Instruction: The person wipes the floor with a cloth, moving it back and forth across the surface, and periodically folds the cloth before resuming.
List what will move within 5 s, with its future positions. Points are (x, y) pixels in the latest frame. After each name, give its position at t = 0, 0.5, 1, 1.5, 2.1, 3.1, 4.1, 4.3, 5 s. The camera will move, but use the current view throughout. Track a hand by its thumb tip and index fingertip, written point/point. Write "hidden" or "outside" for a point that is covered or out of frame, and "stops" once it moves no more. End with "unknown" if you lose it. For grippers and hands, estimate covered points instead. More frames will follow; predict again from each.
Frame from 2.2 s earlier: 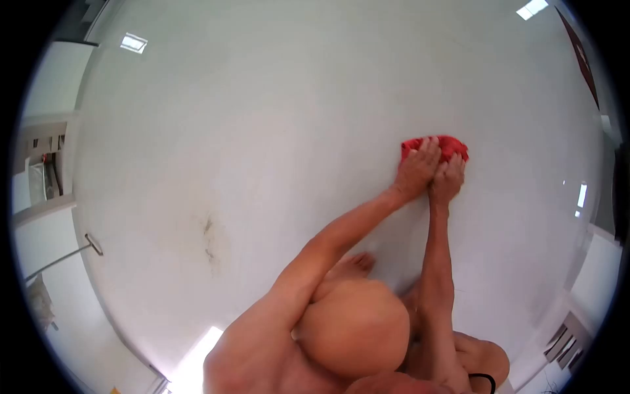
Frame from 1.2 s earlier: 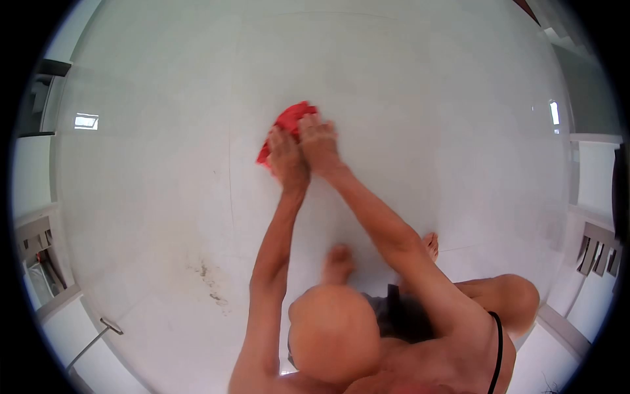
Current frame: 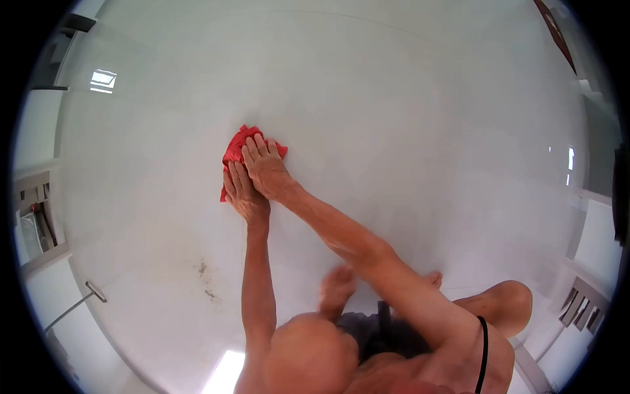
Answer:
red cloth: (247, 157) (338, 141) (268, 151) (272, 129) (321, 138) (300, 150) (454, 143) (464, 133) (334, 39)
left hand: (256, 174)/(239, 161) (346, 159)/(344, 140) (273, 172)/(263, 155) (282, 143)/(271, 124) (313, 149)/(313, 130) (294, 166)/(302, 148) (447, 157)/(465, 142) (461, 149)/(476, 134) (335, 66)/(335, 44)
right hand: (252, 166)/(249, 144) (357, 150)/(360, 128) (278, 157)/(274, 136) (295, 140)/(286, 114) (447, 151)/(460, 158) (317, 185)/(314, 155) (460, 171)/(469, 154) (473, 152)/(481, 145) (333, 42)/(337, 36)

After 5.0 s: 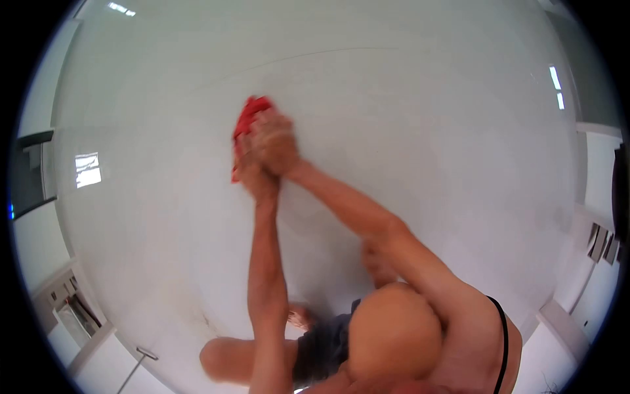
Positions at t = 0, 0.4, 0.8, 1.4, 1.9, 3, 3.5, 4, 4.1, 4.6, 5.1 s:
red cloth: (254, 131) (269, 155) (375, 155) (289, 162) (298, 162) (293, 166) (296, 163) (359, 174) (381, 182) (423, 198) (423, 149)
left hand: (268, 152)/(257, 134) (282, 177)/(267, 162) (375, 176)/(377, 156) (291, 183)/(282, 165) (296, 183)/(289, 167) (295, 185)/(287, 168) (295, 184)/(287, 168) (353, 200)/(356, 181) (371, 202)/(381, 185) (413, 219)/(425, 201) (416, 174)/(428, 155)
right hand: (253, 139)/(255, 128) (274, 167)/(274, 155) (385, 164)/(388, 151) (297, 184)/(296, 167) (389, 154)/(392, 160) (379, 145)/(389, 151) (360, 175)/(357, 168) (372, 195)/(378, 178) (398, 206)/(407, 191) (437, 214)/(449, 209) (437, 153)/(439, 158)

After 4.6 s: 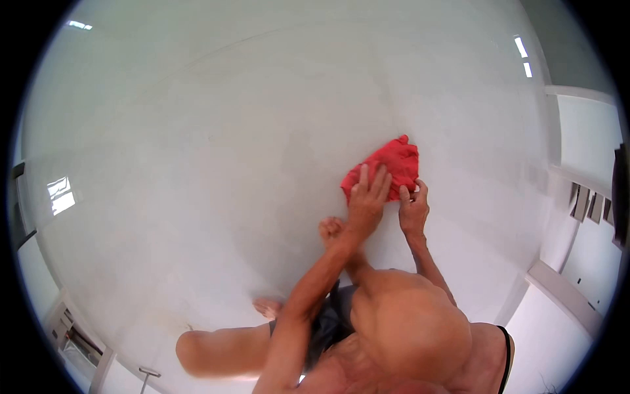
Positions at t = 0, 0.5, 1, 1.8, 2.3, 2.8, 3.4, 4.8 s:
red cloth: (385, 171) (379, 122) (209, 133) (329, 88) (229, 166) (234, 193) (228, 189) (167, 200)
left hand: (377, 194)/(387, 174) (375, 148)/(384, 127) (218, 157)/(210, 143) (330, 112)/(336, 89) (245, 199)/(238, 179) (195, 227)/(186, 210) (259, 197)/(242, 182) (185, 202)/(169, 188)
right hand: (402, 186)/(415, 181) (395, 125)/(398, 130) (221, 143)/(223, 129) (349, 84)/(355, 90) (247, 168)/(244, 157) (238, 175)/(244, 171) (246, 175)/(243, 148) (170, 194)/(173, 182)

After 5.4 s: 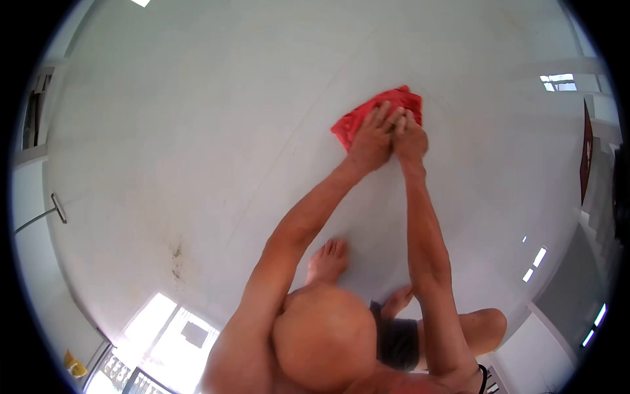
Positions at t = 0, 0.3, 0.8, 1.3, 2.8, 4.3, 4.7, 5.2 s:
red cloth: (381, 116) (320, 90) (353, 166) (269, 138) (294, 203) (339, 134) (327, 124) (325, 131)
left hand: (392, 139)/(403, 119) (338, 109)/(337, 84) (370, 192)/(375, 167) (293, 158)/(280, 133) (300, 225)/(307, 211) (346, 157)/(357, 140) (292, 147)/(315, 135) (292, 165)/(315, 136)
right hand: (401, 116)/(405, 113) (331, 89)/(339, 87) (366, 177)/(374, 161) (279, 146)/(282, 139) (306, 215)/(315, 209) (404, 203)/(407, 192) (333, 161)/(336, 132) (317, 144)/(322, 125)

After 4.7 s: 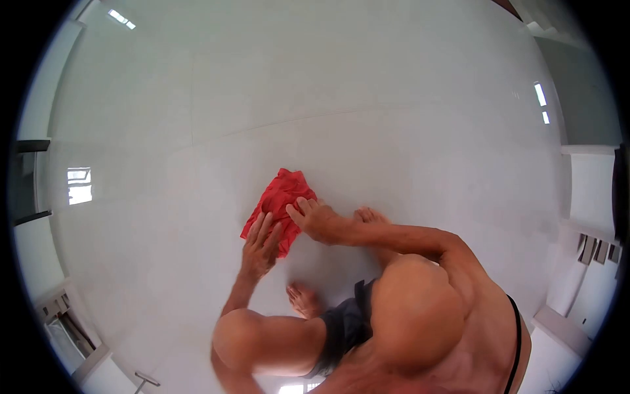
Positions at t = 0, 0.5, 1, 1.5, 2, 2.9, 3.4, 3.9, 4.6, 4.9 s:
red cloth: (282, 207) (287, 208) (337, 181) (396, 154) (264, 130) (405, 126) (270, 121) (314, 136) (401, 138) (300, 129)
left hand: (276, 240)/(280, 223) (287, 247)/(283, 219) (333, 215)/(338, 189) (399, 169)/(404, 151) (269, 156)/(254, 137) (409, 146)/(411, 127) (279, 148)/(263, 133) (318, 161)/(309, 143) (401, 161)/(404, 141) (300, 154)/(292, 139)
right hand: (307, 224)/(292, 207) (289, 222)/(281, 208) (346, 198)/(339, 177) (406, 161)/(408, 148) (259, 141)/(255, 129) (419, 133)/(415, 119) (264, 131)/(262, 120) (316, 147)/(312, 133) (411, 149)/(410, 133) (295, 141)/(293, 127)

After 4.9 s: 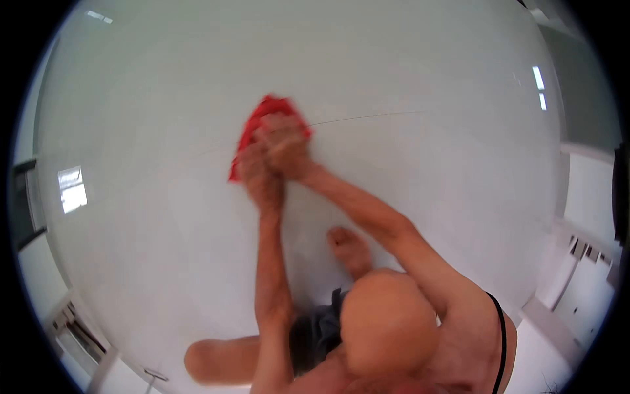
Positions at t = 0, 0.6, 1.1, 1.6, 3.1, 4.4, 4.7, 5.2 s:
red cloth: (268, 132) (286, 168) (275, 166) (200, 157) (200, 181) (334, 228) (361, 168) (353, 173)
left hand: (270, 159)/(259, 144) (292, 197)/(280, 181) (285, 193)/(271, 180) (217, 175)/(199, 168) (218, 199)/(200, 195) (332, 254)/(334, 234) (347, 193)/(354, 168) (341, 220)/(338, 192)
right hand: (262, 146)/(259, 132) (295, 186)/(286, 170) (284, 180)/(272, 163) (201, 171)/(190, 160) (203, 195)/(194, 187) (343, 243)/(357, 226) (359, 165)/(383, 155) (347, 176)/(364, 158)

